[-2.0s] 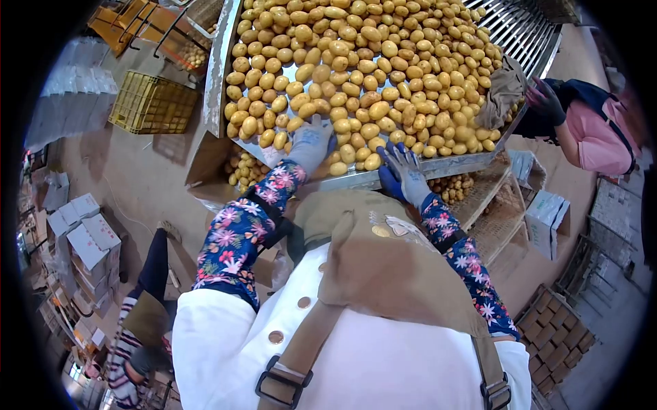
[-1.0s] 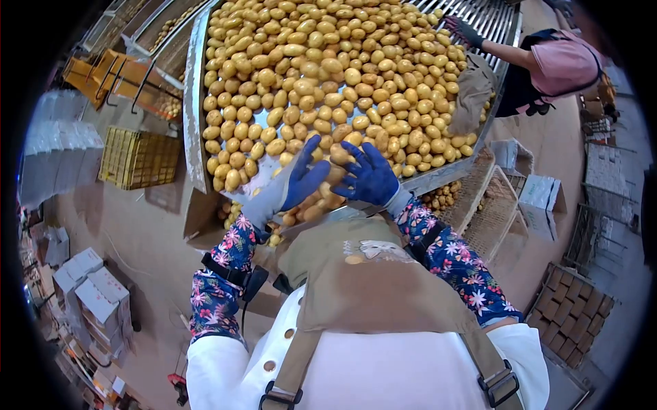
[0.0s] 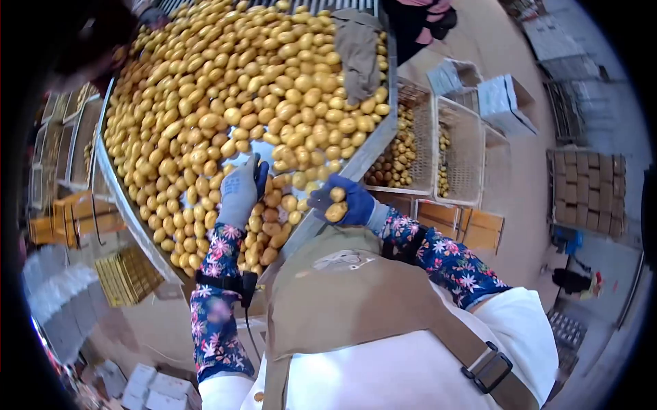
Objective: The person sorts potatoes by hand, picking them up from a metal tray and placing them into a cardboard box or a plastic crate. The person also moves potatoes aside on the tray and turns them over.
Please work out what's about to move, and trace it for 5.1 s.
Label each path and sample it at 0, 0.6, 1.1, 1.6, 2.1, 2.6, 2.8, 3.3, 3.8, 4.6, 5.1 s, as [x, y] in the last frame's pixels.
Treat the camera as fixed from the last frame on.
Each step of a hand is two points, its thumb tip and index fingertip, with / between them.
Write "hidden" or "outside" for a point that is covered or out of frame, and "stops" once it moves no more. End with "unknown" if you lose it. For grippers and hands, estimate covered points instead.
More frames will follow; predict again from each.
pair of yellow potatoes: [336, 205] [348, 208] [414, 158] hidden hidden hidden hidden hidden hidden hidden hidden
left hand: [270, 164]/[261, 155] [302, 183]/[291, 162] [255, 157]/[252, 137] [262, 154]/[261, 137] [266, 162]/[264, 148] [245, 167]/[235, 147] [287, 207]/[282, 178] [257, 251]/[227, 229] stops
right hand: [331, 174]/[322, 185] [336, 194]/[319, 175] [397, 161]/[387, 152] [236, 111]/[236, 87] [240, 129]/[247, 112] [265, 169]/[260, 158] [292, 168]/[277, 171] [403, 145]/[393, 139] [298, 209]/[295, 182] unknown

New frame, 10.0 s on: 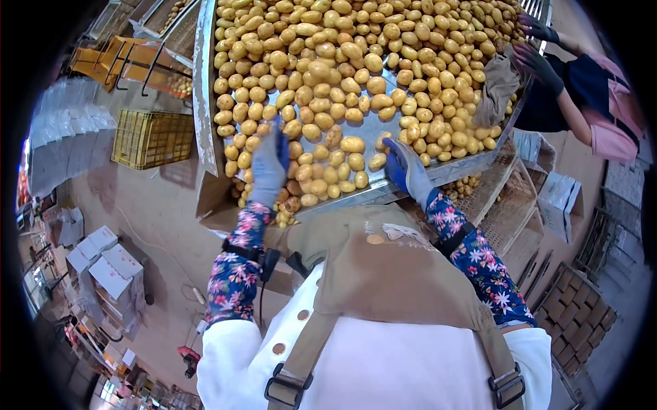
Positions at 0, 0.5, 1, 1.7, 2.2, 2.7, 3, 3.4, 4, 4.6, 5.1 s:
oblong yellow potato: hidden hidden hidden hidden hidden [408, 86] [437, 124] [450, 158] [487, 214] hidden hidden
left hand: [288, 134]/[282, 120] [319, 138]/[310, 110] [296, 143]/[295, 118] [295, 142]/[292, 122] [297, 143]/[295, 118] [297, 142]/[295, 119] [299, 143]/[299, 119] [300, 140]/[297, 119] [303, 174]/[292, 151] [299, 184]/[302, 163] [337, 135]/[343, 120]
right hand: [386, 156]/[382, 140] [399, 158]/[396, 143] [363, 140]/[363, 124] outside outside [406, 84]/[406, 74] [428, 133]/[439, 104] [442, 164]/[455, 137] [487, 212]/[481, 195] [370, 175]/[367, 157] [359, 168]/[351, 159]

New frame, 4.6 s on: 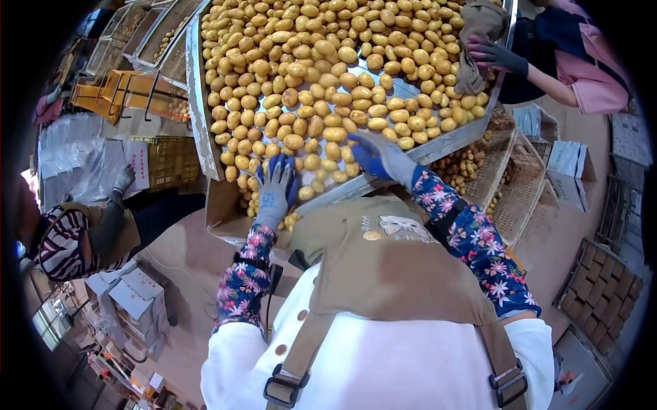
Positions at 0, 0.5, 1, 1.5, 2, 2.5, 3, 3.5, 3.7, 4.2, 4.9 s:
yellow potato: hidden hidden hidden hidden hidden [390, 103] [484, 155] hidden hidden hidden hidden
left hand: [295, 178]/[294, 157] [323, 126]/[328, 112] [317, 133]/[310, 130] [340, 150]/[343, 131] [271, 133]/[271, 127] [276, 209]/[274, 204] [287, 178]/[286, 163] [300, 187]/[289, 165] [283, 188]/[276, 172] [293, 160]/[287, 144] [339, 105]/[347, 88]
right hand: [358, 156]/[353, 140] [347, 152]/[338, 145] [359, 135]/[358, 121] [414, 155]/[408, 144] [372, 153]/[370, 145] [384, 111]/[400, 100] [458, 151]/[453, 139] [355, 147]/[349, 139] [393, 155]/[394, 135] [400, 155]/[391, 137] [383, 76]/[381, 69]

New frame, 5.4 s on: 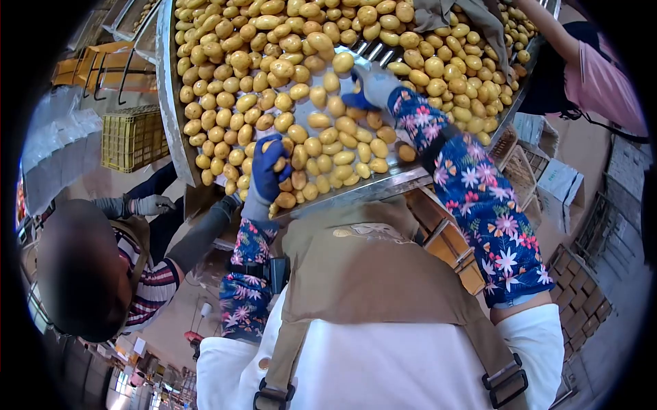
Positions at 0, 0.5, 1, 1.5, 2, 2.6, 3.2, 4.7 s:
yellow potato: [275, 157] [266, 181] [285, 176] [310, 169] hidden hidden hidden hidden
yellow potato: hidden hidden [340, 162] [369, 167] hidden hidden hidden hidden
left hand: [284, 153]/[282, 138] [283, 179]/[279, 164] [311, 175]/[311, 165] [331, 166]/[324, 143] [393, 226]/[412, 205] [345, 160]/[353, 145] [268, 190]/[252, 170] [270, 189]/[265, 182]
right hand: [346, 98]/[355, 70] [330, 135]/[342, 112] [342, 176]/[343, 140] [363, 178]/[358, 165] [406, 179]/[391, 163] [461, 194]/[473, 182] [402, 148]/[415, 135] [322, 174]/[320, 156]

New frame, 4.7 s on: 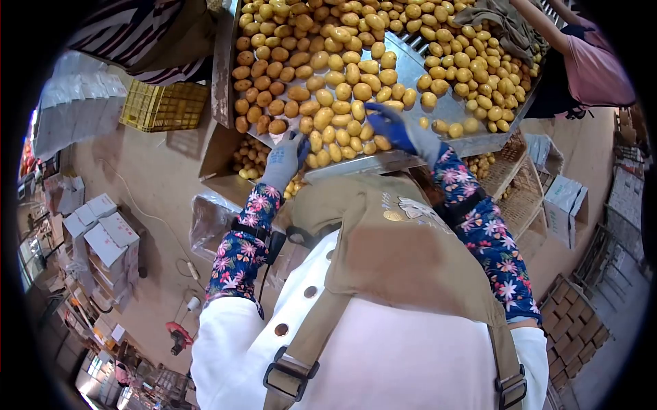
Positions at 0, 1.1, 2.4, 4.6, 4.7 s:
yellow potato: hidden [377, 124] [441, 157] hidden hidden
left hand: [307, 141]/[302, 136] [381, 136]/[375, 94] [334, 146]/[337, 121] [305, 106]/[292, 85] [305, 105]/[292, 85]
right hand: [369, 120]/[367, 109] [404, 124]/[386, 121] [438, 153]/[437, 140] [484, 72]/[478, 69] [502, 76]/[506, 76]

